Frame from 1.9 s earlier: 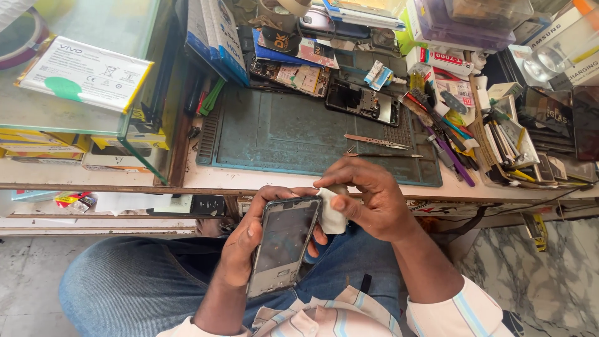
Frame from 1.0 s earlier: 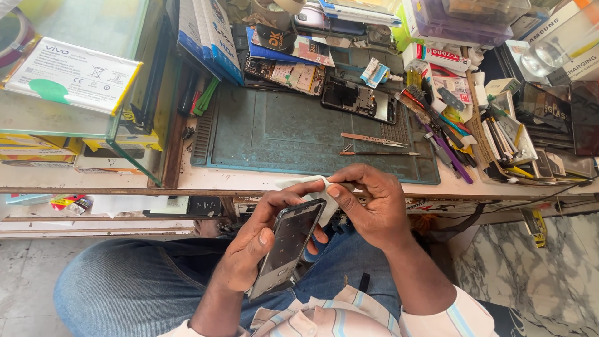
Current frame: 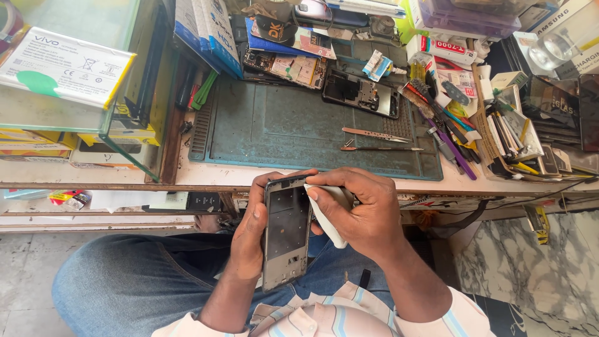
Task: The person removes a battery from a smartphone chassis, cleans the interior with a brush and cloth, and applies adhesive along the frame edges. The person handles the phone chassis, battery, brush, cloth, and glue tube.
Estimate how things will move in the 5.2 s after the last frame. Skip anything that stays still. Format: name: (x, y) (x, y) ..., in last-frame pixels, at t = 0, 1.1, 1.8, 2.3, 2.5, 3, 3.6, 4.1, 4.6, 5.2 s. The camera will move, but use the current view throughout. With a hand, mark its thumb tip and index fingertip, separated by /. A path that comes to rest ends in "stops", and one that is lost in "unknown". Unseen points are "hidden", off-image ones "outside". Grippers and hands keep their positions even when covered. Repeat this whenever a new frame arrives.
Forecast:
smartphone chassis: (286, 232) (293, 224) (294, 222) (295, 222) (295, 223) (296, 222) (297, 224) (299, 220) (282, 213) (314, 252)
white cleaning cloth: (329, 215) (327, 214) (323, 215) (322, 211) (323, 211) (319, 210) (319, 210) (321, 207) (338, 194) hidden
left hand: (258, 202)/(288, 176) (283, 223)/(299, 188) (281, 219)/(297, 185) (285, 223)/(299, 185) (287, 221)/(299, 185) (289, 221)/(298, 185) (288, 221)/(298, 185) (290, 218)/(298, 183) (263, 204)/(272, 167) (307, 239)/(334, 216)
right hand: (313, 194)/(313, 181) (312, 189)/(316, 185) (312, 191)/(316, 188) (313, 189)/(315, 185) (312, 189)/(314, 186) (312, 188)/(312, 185) (313, 185)/(314, 184) (313, 184)/(313, 183) (327, 188)/(334, 185) (332, 219)/(342, 220)

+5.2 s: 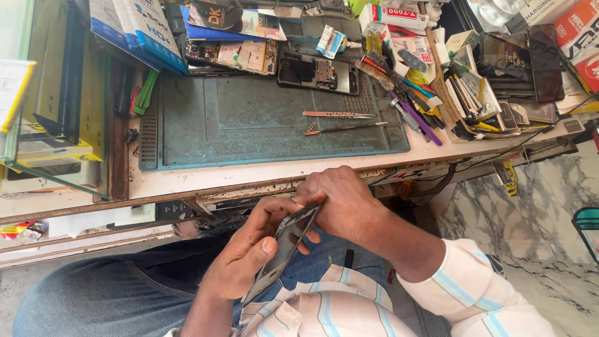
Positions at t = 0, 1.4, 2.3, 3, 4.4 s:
smartphone chassis: (281, 253) (195, 173) (246, 225) (246, 220) (229, 217)
left hand: (270, 242)/(300, 210) (142, 133)/(191, 103) (212, 186)/(253, 162) (209, 183)/(250, 156) (179, 179)/(227, 150)
right hand: (303, 211)/(314, 210) (309, 103)/(315, 98) (286, 133)/(289, 121) (286, 130)/(287, 123) (214, 10)/outside

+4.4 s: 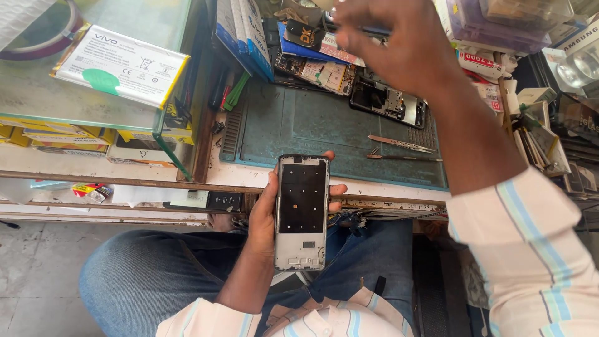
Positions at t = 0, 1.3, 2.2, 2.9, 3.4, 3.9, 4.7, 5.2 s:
smartphone chassis: (301, 213) (313, 230) (308, 212) (312, 214) (317, 230) (300, 206) (290, 202) (284, 199)
red and white T-7000 glue tube: (478, 62) (478, 62) (474, 70) (503, 54) (379, 186) (344, 168) (334, 163) (329, 157)
small white glue cap: hidden hidden hidden hidden hidden (385, 170) (371, 164) (375, 157)
left hand: (269, 169)/(313, 153) (287, 181)/(342, 176) (272, 171)/(324, 162) (285, 176)/(327, 164) (297, 187)/(344, 198) (265, 172)/(318, 157) (251, 168)/(301, 148) (247, 167)/(294, 145)
right hand: (341, 38)/(348, 14) (351, 203)/(353, 182) (468, 81)/(478, 66) (486, 71)/(505, 44) (370, 203)/(370, 172) (389, 165)/(374, 169) (370, 163)/(367, 165) (378, 162)/(376, 156)

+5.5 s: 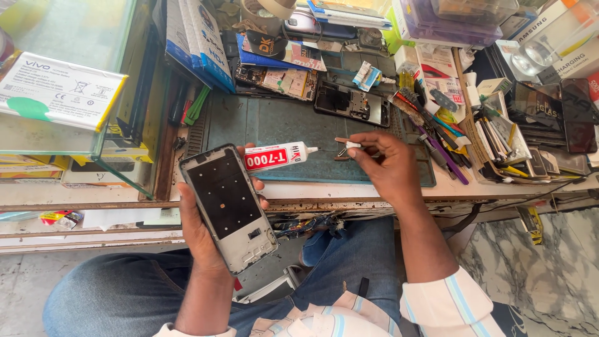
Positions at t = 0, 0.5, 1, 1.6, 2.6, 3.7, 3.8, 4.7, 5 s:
smartphone chassis: (228, 209) (230, 210) (236, 212) (228, 209) (241, 214) (233, 213) (233, 213) (245, 218) (256, 220)
red and white T-7000 glue tube: (271, 157) (274, 159) (277, 161) (270, 157) (286, 164) (277, 159) (277, 159) (295, 165) (307, 173)
small white glue cap: (352, 146) hidden hidden hidden (325, 142) stops
left hand: (176, 182)/(233, 151) (177, 185)/(236, 153) (181, 193)/(239, 154) (172, 188)/(232, 151) (188, 185)/(248, 155) (178, 186)/(237, 153) (178, 187)/(238, 153) (191, 186)/(254, 158) (206, 190)/(264, 179)
right hand: (348, 151)/(350, 139) (325, 156)/(322, 145) (326, 146)/(323, 156) (343, 141)/(327, 152) (339, 149)/(335, 154) (366, 149)/(356, 159) (357, 153)/(348, 156) (327, 184)/(318, 181) (305, 196)/(304, 155)

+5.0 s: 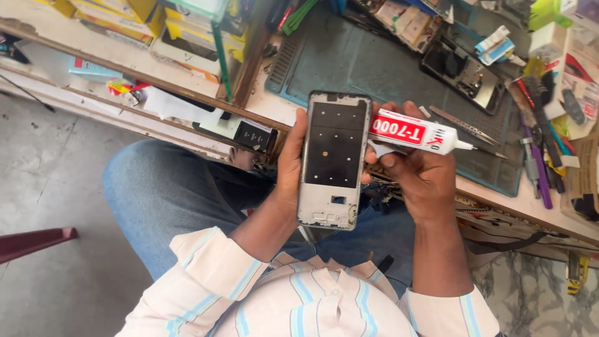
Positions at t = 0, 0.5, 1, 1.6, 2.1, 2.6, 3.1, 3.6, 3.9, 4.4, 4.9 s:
smartphone chassis: (334, 160) (339, 171) (341, 174) (339, 231) (335, 234) (338, 235) (343, 233) stops
red and white T-7000 glue tube: (408, 132) (507, 131) (476, 159) (369, 222) (339, 228) (332, 234) stops
left hand: (295, 109)/(361, 121) (303, 115)/(380, 116) (327, 119)/(375, 113) (346, 189)/(377, 217) (344, 194)/(374, 232) (347, 194)/(376, 230) (348, 193)/(367, 216) (351, 191)/(371, 211) (346, 199)/(364, 196) (349, 192)/(373, 222) (350, 190)/(376, 210)
right hand: (389, 156)/(406, 113) (518, 157)/(499, 107) (474, 193)/(462, 156) (395, 236)/(399, 209) (362, 233)/(360, 214) (353, 238)/(352, 221) (356, 242)/(359, 222) (357, 242)/(361, 224) stops

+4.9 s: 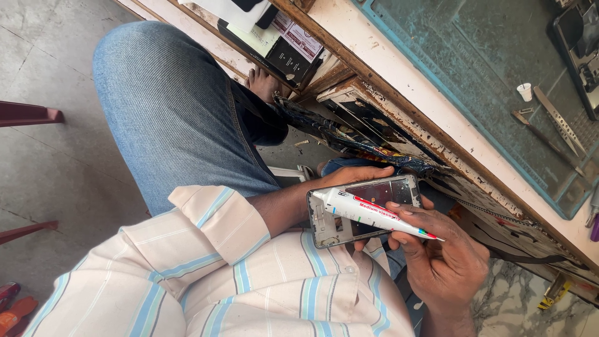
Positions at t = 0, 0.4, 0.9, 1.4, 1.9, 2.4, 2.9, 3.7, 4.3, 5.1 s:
red and white T-7000 glue tube: (373, 214) (376, 213) (381, 214) (388, 214) (395, 215) (401, 215) (412, 219) (425, 221) (435, 221) (443, 221)
left hand: (387, 167)/(407, 198) (389, 167)/(417, 209) (388, 168)/(419, 207) (385, 169)/(414, 212) (386, 171)/(411, 218) (385, 173)/(411, 223) (385, 180)/(412, 224) stops
right hand: (398, 233)/(406, 215) (402, 231)/(410, 214) (408, 228)/(415, 212) (414, 227)/(422, 210) (419, 228)/(429, 211) (427, 228)/(437, 211) (438, 230)/(448, 216) (450, 235)/(461, 221) (460, 234)/(470, 219) (468, 235)/(478, 221)

